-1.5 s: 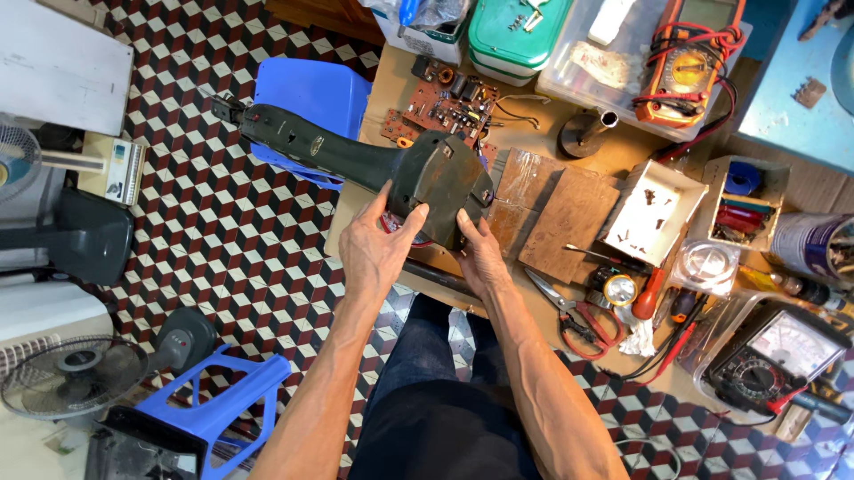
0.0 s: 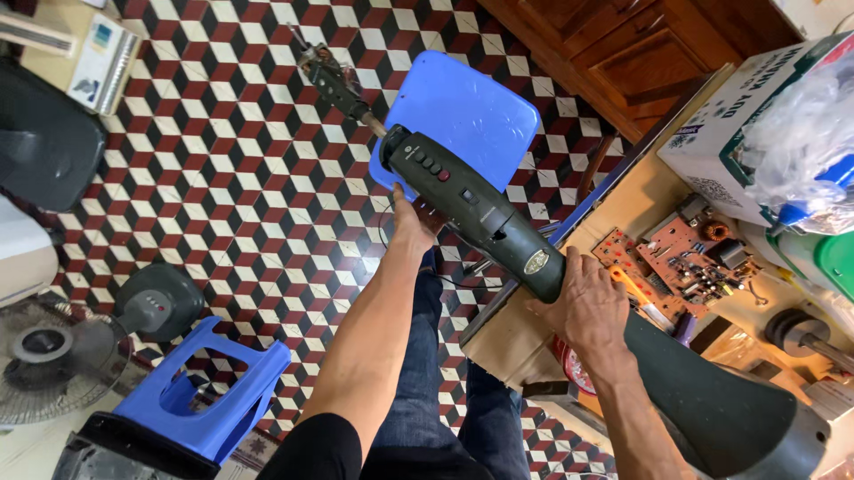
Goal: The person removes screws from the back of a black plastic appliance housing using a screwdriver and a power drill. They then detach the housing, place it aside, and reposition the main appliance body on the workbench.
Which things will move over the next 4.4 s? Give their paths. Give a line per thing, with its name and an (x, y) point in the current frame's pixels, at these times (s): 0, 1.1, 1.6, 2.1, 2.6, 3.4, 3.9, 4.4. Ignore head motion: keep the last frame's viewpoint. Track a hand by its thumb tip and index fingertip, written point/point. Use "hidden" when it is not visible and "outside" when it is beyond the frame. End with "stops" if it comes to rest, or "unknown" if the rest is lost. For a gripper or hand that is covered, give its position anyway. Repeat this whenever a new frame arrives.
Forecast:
dark plastic pedestal fan body with motor: (531, 257) (456, 392) outside outside outside outside outside outside
left hand: (393, 183)/(434, 186) (292, 261)/(360, 245) (319, 368)/(384, 319) outside outside outside outside outside
right hand: (529, 308)/(573, 256) outside/(530, 420) outside outside outside outside outside outside

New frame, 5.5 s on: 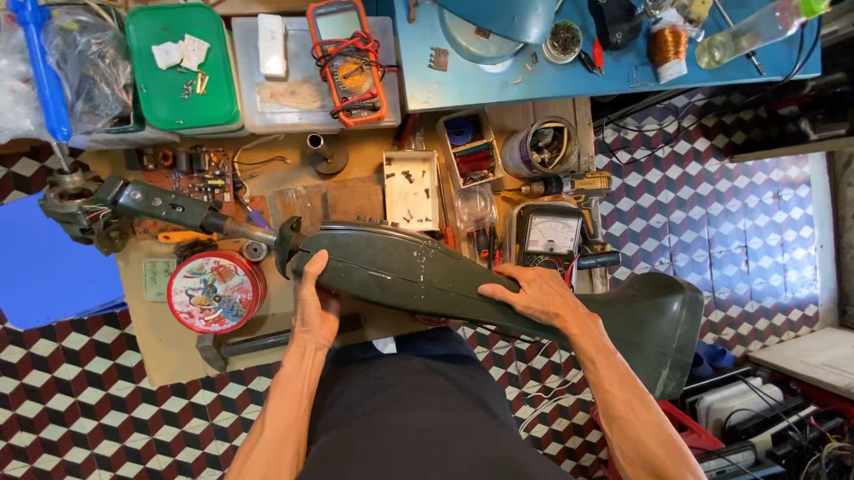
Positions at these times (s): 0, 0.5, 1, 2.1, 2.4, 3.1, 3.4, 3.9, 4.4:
dark plastic pedestal fan body with motor: (420, 276) (422, 224) (428, 214) (428, 213) (434, 214) (439, 216) (446, 217) (437, 208) (441, 210)
left hand: (322, 257)/(321, 247) (320, 222)/(324, 213) (319, 212)/(325, 205) (306, 196)/(325, 187) (309, 181)/(321, 176) (310, 167)/(322, 179) (311, 165)/(324, 182) (304, 184)/(306, 197) (300, 278)/(312, 282)
right hand: (484, 288)/(497, 269) (486, 227)/(497, 209) (572, 252)/(539, 261) (533, 215)/(519, 223) (516, 226)/(513, 231) (574, 241)/(556, 237) (570, 255)/(554, 251) (554, 263)/(547, 265) (538, 332)/(545, 315)

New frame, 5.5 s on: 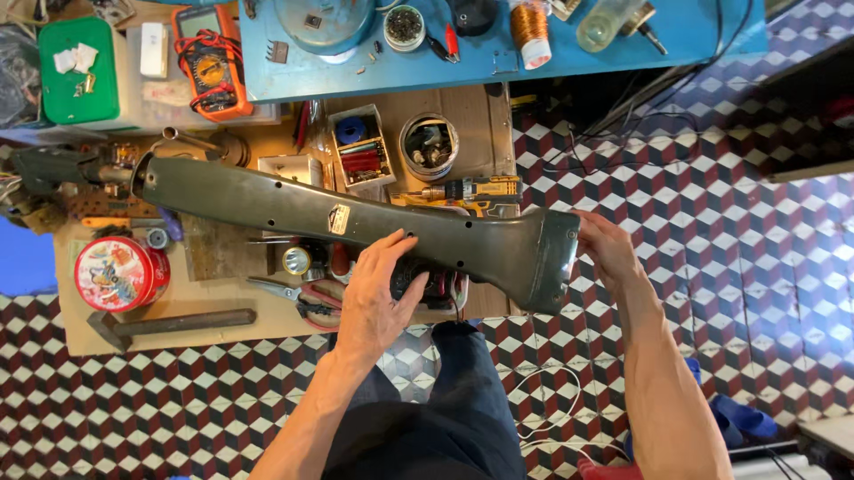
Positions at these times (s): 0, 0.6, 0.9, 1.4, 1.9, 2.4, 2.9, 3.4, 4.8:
dark plastic pedestal fan body with motor: (283, 204) (297, 186) (294, 191) (292, 205) (300, 226) (316, 225) (376, 229) (387, 231) (360, 227)
yellow and black cordless drill: (483, 193) (483, 193) (516, 192) (668, 226) outside outside (715, 452) (702, 453) (763, 479)
left hand: (424, 281)/(411, 237) (449, 251)/(472, 204) (450, 270)/(471, 209) (455, 262)/(475, 212) (459, 289)/(481, 222) (460, 286)/(480, 219) (469, 282)/(488, 215) (467, 282)/(484, 213) (485, 296)/(509, 219)
right hand: (576, 222)/(567, 218) (496, 215)/(494, 229) (525, 213)/(518, 216) (651, 240)/(647, 235) (830, 375)/outside (750, 473)/(792, 469) (689, 447)/(709, 438) (679, 446)/(693, 436) (687, 474)/(709, 449)

